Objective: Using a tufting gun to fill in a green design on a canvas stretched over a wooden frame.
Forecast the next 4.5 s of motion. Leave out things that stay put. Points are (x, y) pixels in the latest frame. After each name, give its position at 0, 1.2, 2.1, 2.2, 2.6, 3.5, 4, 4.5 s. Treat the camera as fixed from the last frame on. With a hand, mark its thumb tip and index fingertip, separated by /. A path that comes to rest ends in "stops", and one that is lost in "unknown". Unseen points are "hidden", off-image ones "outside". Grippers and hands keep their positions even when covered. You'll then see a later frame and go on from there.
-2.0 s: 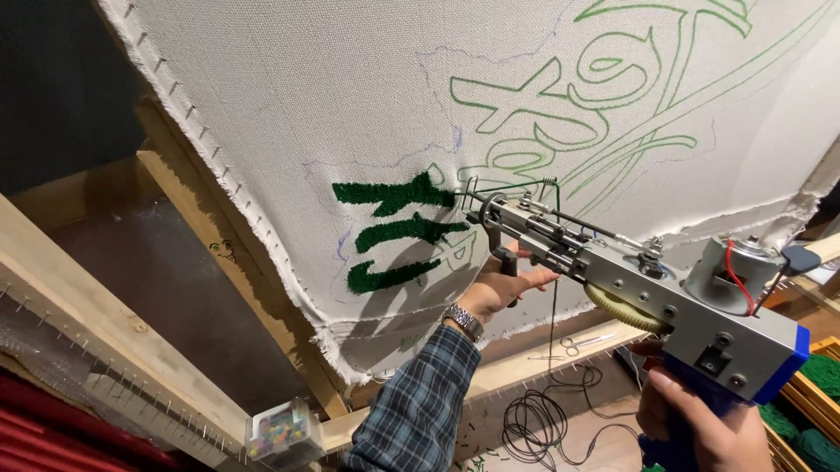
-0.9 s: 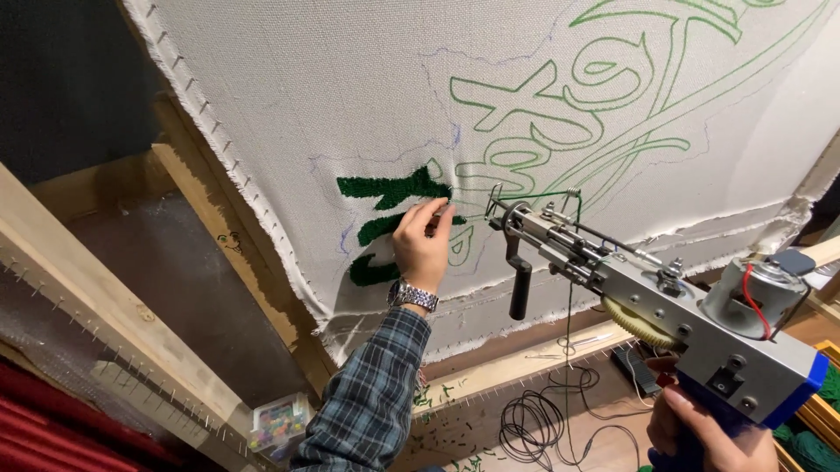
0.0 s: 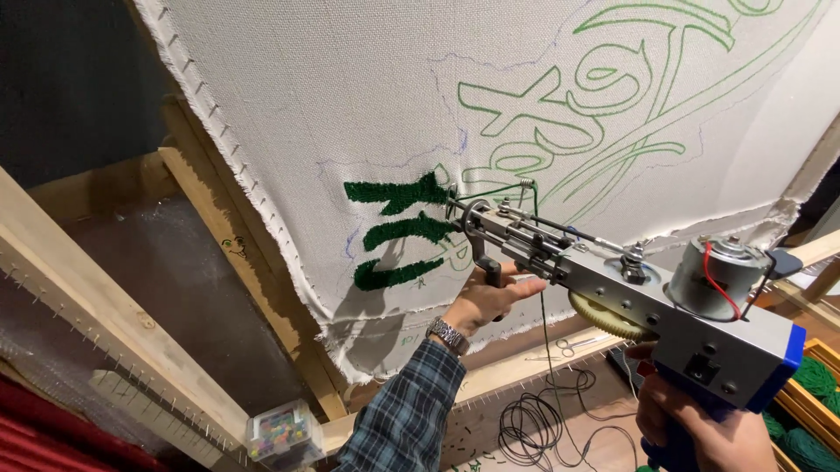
silver and blue tufting gun: (643, 304) (595, 261) (560, 251) (561, 249) (562, 237) (646, 266) (636, 269) (619, 260)
left hand: (540, 283)/(532, 276) (519, 249)/(518, 251) (492, 231)/(488, 228) (491, 230)/(489, 230) (492, 220)/(488, 217) (546, 252)/(553, 255) (543, 257)/(546, 260) (533, 266)/(536, 268)
right hand: (652, 384)/(628, 360) (592, 320)/(581, 305) (544, 297)/(543, 308) (544, 296)/(542, 304) (548, 286)/(544, 284) (649, 333)/(632, 306) (647, 343)/(626, 317) (626, 328)/(608, 308)

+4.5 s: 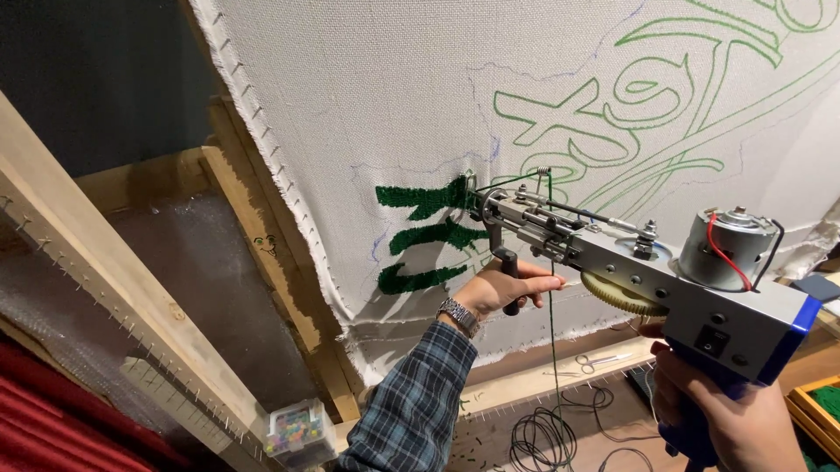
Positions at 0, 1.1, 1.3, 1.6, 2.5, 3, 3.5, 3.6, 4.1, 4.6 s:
silver and blue tufting gun: (654, 285) (588, 254) (591, 251) (593, 246) (666, 273) (696, 289) (708, 301) (709, 301) (709, 307) (709, 313)
left hand: (560, 284)/(563, 287) (520, 239)/(517, 245) (520, 234)/(520, 242) (523, 228)/(518, 226) (563, 265)/(576, 265) (574, 274)/(579, 261) (468, 196)/(461, 191) (465, 192)/(462, 189) (466, 213)/(459, 213) (461, 194)/(459, 195)
right hand: (660, 358)/(640, 334) (577, 306)/(573, 309) (577, 303)/(574, 302) (583, 297)/(581, 293) (668, 349)/(653, 327) (714, 373)/(680, 331) (716, 378)/(689, 346) (713, 378)/(687, 346) (712, 384)/(692, 353) (710, 386)/(688, 361)

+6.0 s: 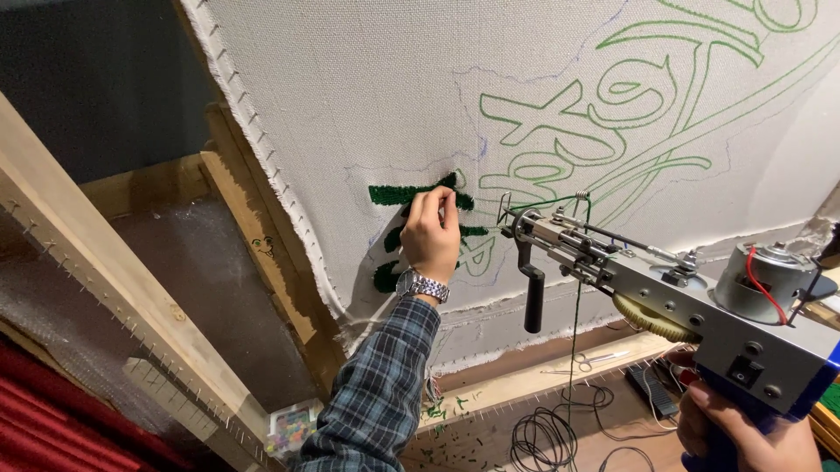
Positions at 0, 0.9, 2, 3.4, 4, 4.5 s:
silver and blue tufting gun: (682, 309) (684, 315) (684, 320) (682, 335) (673, 328) (658, 310)
left hand: (450, 196)/(450, 194) (452, 198)/(450, 194) (439, 209)/(442, 213) (448, 174)/(448, 175) (459, 210)/(450, 186) (550, 293)/(546, 274)
right hand: (691, 388)/(673, 361) (692, 389)/(671, 366) (692, 393)/(673, 370) (692, 413)/(683, 398) (686, 405)/(662, 376) (675, 389)/(646, 362)

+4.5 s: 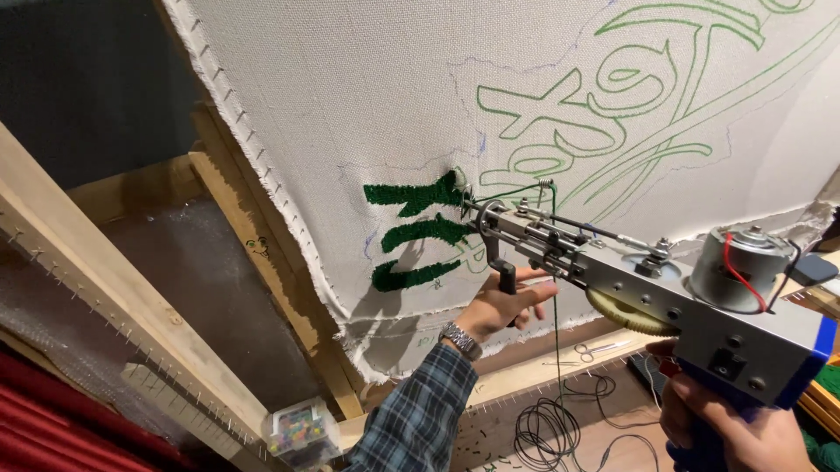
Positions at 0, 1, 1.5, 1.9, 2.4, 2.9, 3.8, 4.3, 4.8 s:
silver and blue tufting gun: (659, 302) (623, 272) (600, 269) (581, 255) (578, 253) (608, 259) (668, 279) (639, 268) (605, 257)
left hand: (550, 287)/(546, 268) (541, 273)/(542, 271) (534, 258)/(531, 258) (515, 243)/(512, 246) (511, 235)/(507, 233) (530, 255)/(533, 244) (558, 271)/(568, 271) (545, 272)/(553, 273) (533, 253)/(540, 252)
right hand: (677, 382)/(648, 354) (634, 342)/(614, 321) (608, 333)/(608, 316) (573, 309)/(564, 307) (563, 298)/(574, 327) (610, 319)/(601, 306) (681, 356)/(656, 328) (650, 340)/(630, 317) (608, 325)/(598, 308)

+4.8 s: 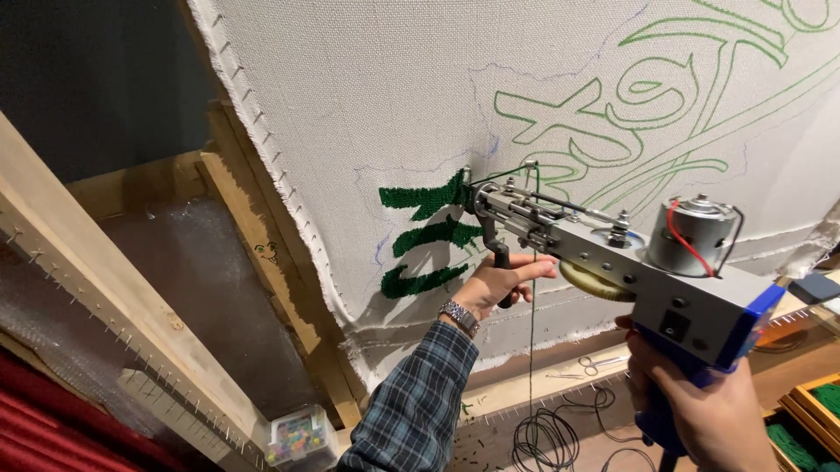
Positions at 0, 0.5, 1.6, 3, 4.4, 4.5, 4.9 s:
silver and blue tufting gun: (627, 273) (606, 266) (672, 295) (611, 267) (605, 251) (606, 248) (625, 256)
left hand: (550, 265)/(555, 264) (536, 249)/(535, 255) (568, 273)/(561, 272) (537, 248)/(530, 244) (526, 230)/(525, 229) (528, 227)/(524, 224) (539, 242)/(542, 233)
right hand: (633, 346)/(621, 326) (599, 326)/(589, 308) (683, 372)/(660, 345) (606, 335)/(599, 324) (592, 315)/(585, 300) (592, 309)/(585, 299) (616, 324)/(605, 301)

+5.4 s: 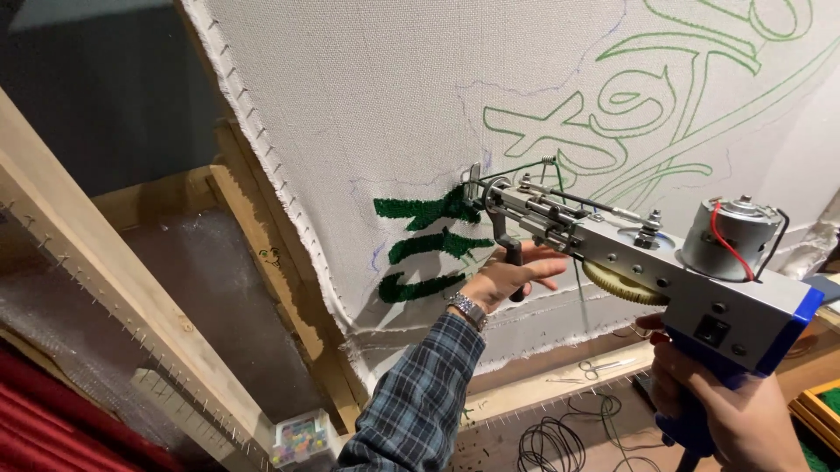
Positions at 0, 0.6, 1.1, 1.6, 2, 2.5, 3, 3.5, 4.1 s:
silver and blue tufting gun: (652, 275) (688, 281) (713, 300) (690, 294) (656, 278) (634, 265) (594, 269) (575, 259) (580, 254)
left hand: (561, 267)/(560, 258) (580, 265)/(558, 241) (596, 303)/(605, 305) (587, 297)/(589, 304) (564, 277)/(571, 283) (554, 274)/(560, 272) (527, 253)/(517, 259) (511, 244)/(508, 250) (513, 239)/(509, 245)
right hand: (661, 352)/(637, 327) (693, 354)/(674, 336) (733, 381)/(697, 347) (704, 371)/(675, 344) (668, 353)/(643, 328) (643, 333)/(623, 319) (585, 326)/(576, 313) (559, 313)/(559, 322) (566, 313)/(558, 301)

